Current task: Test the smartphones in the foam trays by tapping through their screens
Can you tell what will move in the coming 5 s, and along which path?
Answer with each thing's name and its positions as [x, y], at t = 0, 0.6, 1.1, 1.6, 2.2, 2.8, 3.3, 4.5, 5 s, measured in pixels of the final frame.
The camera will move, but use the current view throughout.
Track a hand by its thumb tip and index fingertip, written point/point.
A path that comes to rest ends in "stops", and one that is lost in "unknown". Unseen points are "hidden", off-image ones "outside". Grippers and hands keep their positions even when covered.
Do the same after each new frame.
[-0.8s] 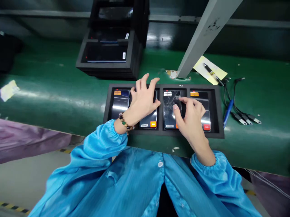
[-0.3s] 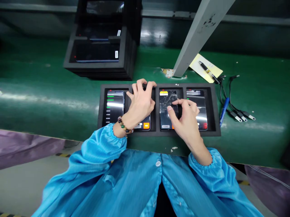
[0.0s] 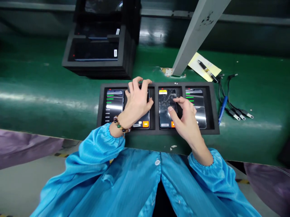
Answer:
left hand: [148, 99]/[151, 84] [136, 97]/[134, 79] [107, 106]/[102, 93] [108, 105]/[105, 95] [127, 109]/[132, 103] [157, 106]/[166, 99] [135, 104]/[144, 92] [100, 113]/[106, 107] [102, 96]/[101, 89]
right hand: [170, 109]/[174, 102] [197, 110]/[201, 98] [211, 116]/[209, 104] [207, 121]/[199, 114] [204, 116]/[200, 105] [204, 116]/[200, 106] [195, 122]/[189, 113] [187, 118]/[180, 108] [214, 106]/[214, 97]

